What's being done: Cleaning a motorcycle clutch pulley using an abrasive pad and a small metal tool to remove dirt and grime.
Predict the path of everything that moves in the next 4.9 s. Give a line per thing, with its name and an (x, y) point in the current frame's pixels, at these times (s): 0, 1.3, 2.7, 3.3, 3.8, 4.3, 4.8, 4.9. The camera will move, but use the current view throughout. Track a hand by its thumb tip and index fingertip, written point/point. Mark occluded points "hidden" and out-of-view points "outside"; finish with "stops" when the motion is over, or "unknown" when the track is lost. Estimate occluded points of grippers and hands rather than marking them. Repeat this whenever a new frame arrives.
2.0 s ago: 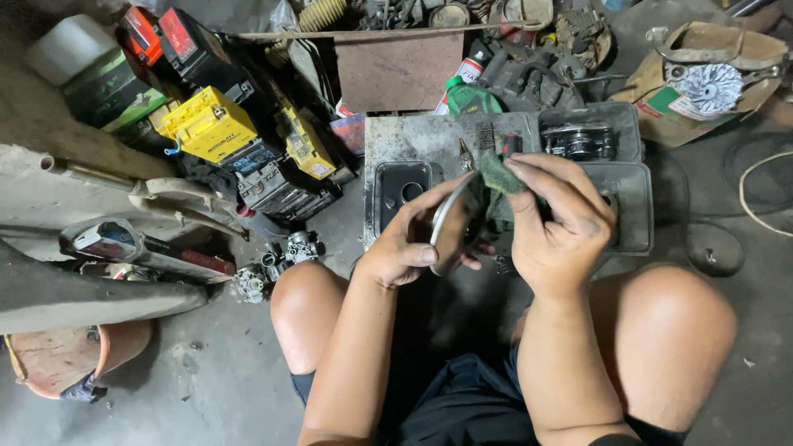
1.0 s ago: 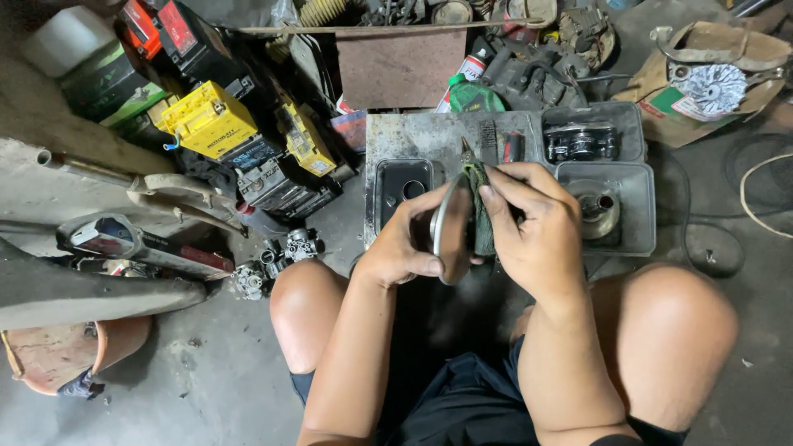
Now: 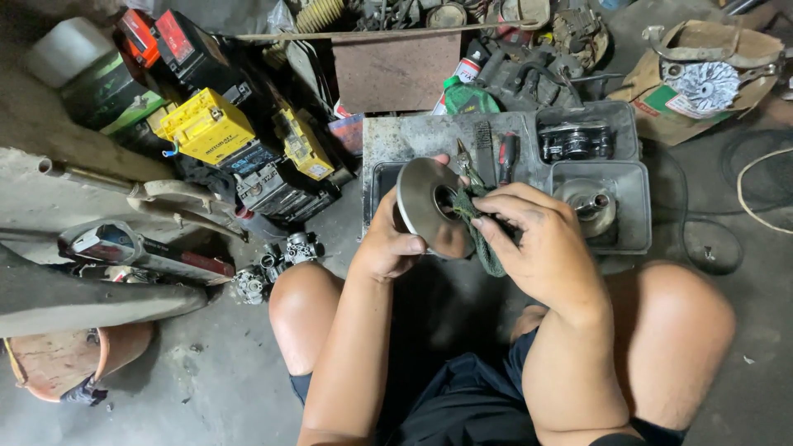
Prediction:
steel clutch pulley half with hub: (437, 208) (440, 240) (451, 177) (493, 204) (488, 187) (431, 199) (404, 193) (407, 187)
dark green cleaning cloth: (483, 232) (492, 215) (559, 185) (597, 192) (602, 189) (511, 188) (493, 184) (498, 184)
left hand: (428, 253)/(444, 160) (411, 289)/(459, 180) (477, 210)/(437, 141) (495, 237)/(483, 174) (500, 218)/(475, 160) (414, 209)/(455, 126) (357, 211)/(437, 120) (343, 215)/(436, 121)
right hand: (483, 216)/(472, 208) (483, 207)/(479, 200) (594, 176)/(612, 161) (641, 178)/(661, 164) (651, 178)/(670, 164) (521, 171)/(526, 162) (494, 176)/(496, 169) (504, 169)/(506, 161)

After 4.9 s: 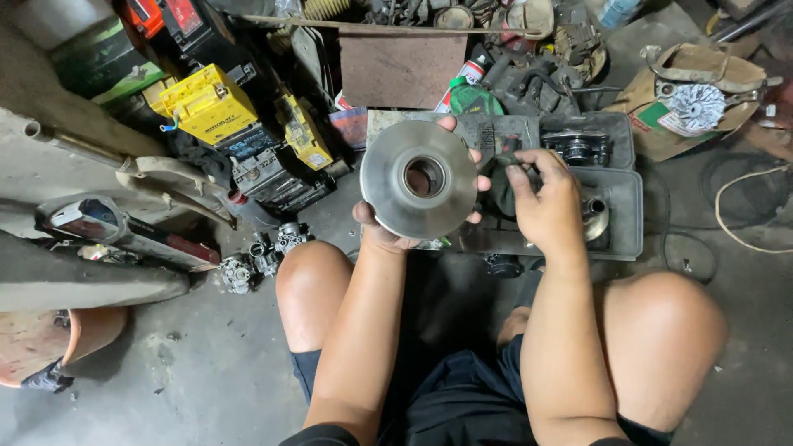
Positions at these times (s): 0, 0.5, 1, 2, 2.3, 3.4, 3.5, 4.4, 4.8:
steel clutch pulley half with hub: (420, 178) (447, 164) (454, 159) (494, 210) (481, 186) (489, 162) (483, 169) (443, 188) (445, 189)
dark green cleaning cloth: (504, 182) (497, 186) (495, 211) (523, 197) (523, 208) (521, 219) (522, 223) (501, 195) (502, 201)
left hand: (356, 202)/(451, 115) (421, 197)/(446, 111) (479, 193)/(433, 122) (503, 267)/(488, 142) (510, 233)/(470, 124) (505, 226)/(420, 111) (510, 234)/(417, 112) (473, 254)/(431, 125) (469, 251)/(436, 127)
right hand: (511, 168)/(513, 161) (504, 175)/(496, 164) (486, 195)/(484, 183) (515, 181)/(508, 171) (501, 213)/(490, 205) (533, 171)/(532, 161) (529, 174)/(528, 164) (508, 183)/(503, 170) (510, 187)/(499, 180)

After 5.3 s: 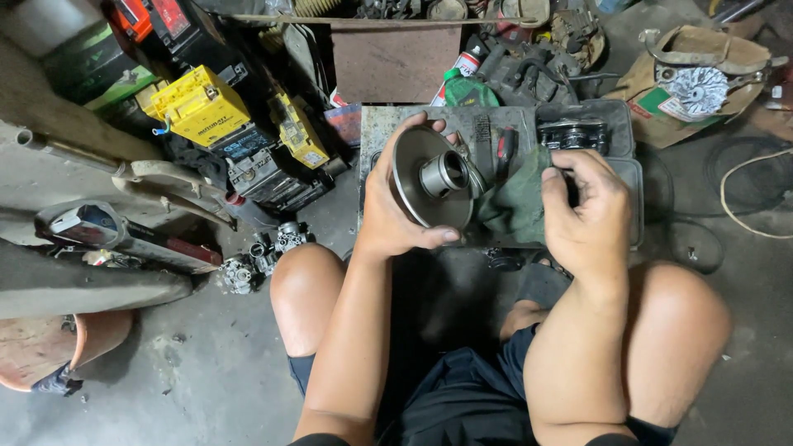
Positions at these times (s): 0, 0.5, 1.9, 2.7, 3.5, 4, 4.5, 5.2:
steel clutch pulley half with hub: (432, 181) (450, 190) (487, 214) (451, 173) (556, 170) (547, 186) (558, 189) (599, 199)
dark green cleaning cloth: (518, 198) (501, 189) (506, 182) (483, 189) hidden hidden (511, 214) (511, 214)
left hand: (460, 238)/(422, 117) (460, 257)/(451, 126) (492, 267)/(504, 171) (468, 217)/(445, 123) (577, 225)/(561, 124) (523, 192)/(567, 145) (540, 203)/(560, 161) (525, 163)/(520, 146)
right hand: (553, 174)/(543, 164) (507, 187)/(490, 180) (516, 181)/(502, 177) (492, 198)/(495, 191) (518, 195)/(536, 184) (588, 178)/(594, 162) (563, 197)/(582, 177) (603, 202)/(623, 186)

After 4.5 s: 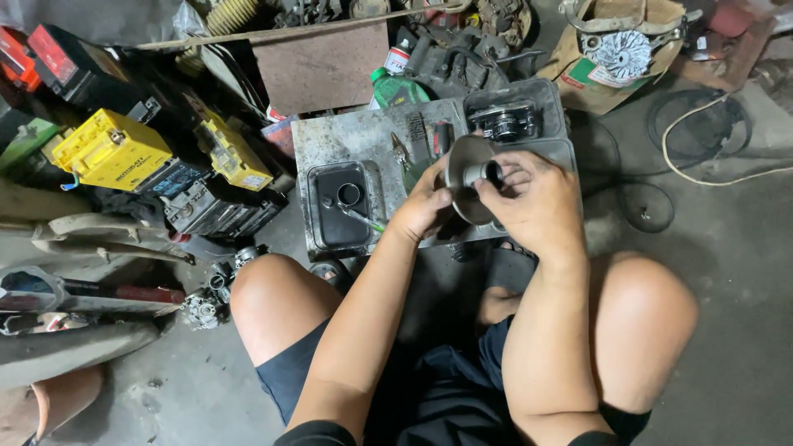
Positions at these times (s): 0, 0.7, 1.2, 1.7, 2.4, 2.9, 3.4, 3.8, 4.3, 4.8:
steel clutch pulley half with hub: (475, 178) (532, 177) (531, 179) (530, 179) (531, 178) (529, 180) stops
left hand: (454, 197)/(477, 148) (449, 153)/(443, 136) (435, 147)/(430, 135) (428, 149)/(425, 141) (416, 150)/(412, 140) (358, 160)/(350, 158) (351, 177)/(329, 174) (352, 187)/(327, 182) (350, 192)/(327, 181) (352, 194)/(328, 183)
right hand: (480, 186)/(497, 162) (536, 179)/(554, 160) (537, 185)/(549, 160) (537, 185)/(549, 165) (544, 185)/(551, 164) (541, 186)/(549, 166) (543, 183)/(554, 164) (538, 178)/(553, 161) (537, 174)/(550, 158) (530, 176)/(547, 166)

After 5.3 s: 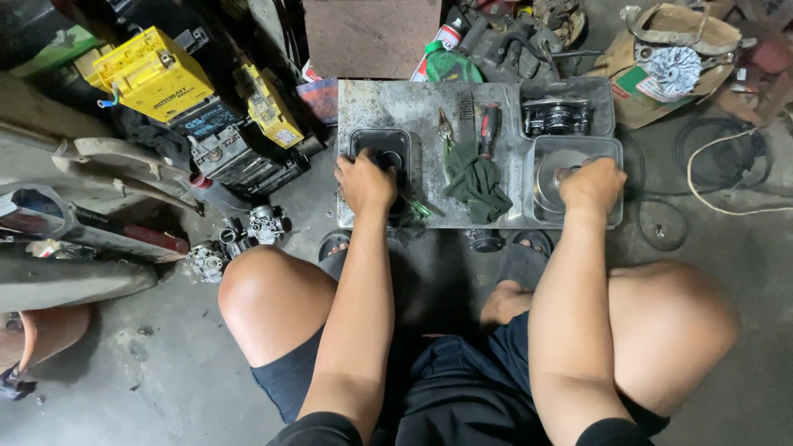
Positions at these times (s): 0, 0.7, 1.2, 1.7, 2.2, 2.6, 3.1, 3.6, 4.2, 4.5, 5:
small metal sleeve: (390, 161) (384, 157) (378, 149) (364, 143) (352, 141) (355, 145) (356, 141) (363, 141) (365, 139) (363, 135) (357, 139)
toothbrush with clear green handle: (411, 199) (411, 199) (411, 199) (395, 191) (406, 189) (414, 181) (426, 158) (416, 153) (408, 149) stops
left hand: (391, 168)/(374, 158) (393, 167)/(385, 164) (368, 149)/(373, 152) (351, 142)/(361, 146) (340, 142)/(347, 146) (344, 144)/(348, 149) (350, 137)/(347, 134) (373, 146)/(361, 136) (370, 140)/(358, 134) (364, 139)/(353, 128) (358, 139)/(351, 123)
right hand: (569, 172)/(586, 168) (533, 141)/(557, 125) (441, 170)/(443, 165) (408, 205)/(412, 200) (432, 200)/(429, 195) (437, 187)/(431, 185) (448, 167)/(447, 172) (438, 166)/(434, 172) (427, 159)/(423, 158) (433, 157)/(429, 156) (429, 161)/(423, 160)

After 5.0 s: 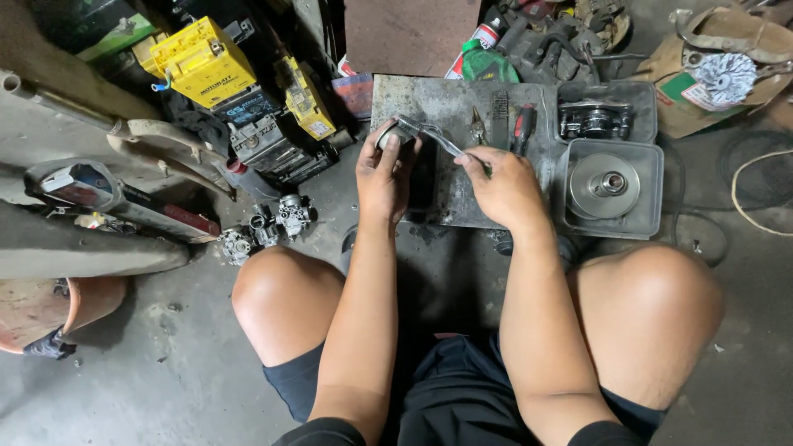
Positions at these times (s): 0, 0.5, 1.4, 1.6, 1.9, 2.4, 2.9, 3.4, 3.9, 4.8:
left hand: (395, 135)/(389, 119) (389, 140)/(389, 123) (387, 138)/(385, 124) (386, 140)/(386, 129) (386, 140)/(388, 144) (389, 140)/(387, 124) stops

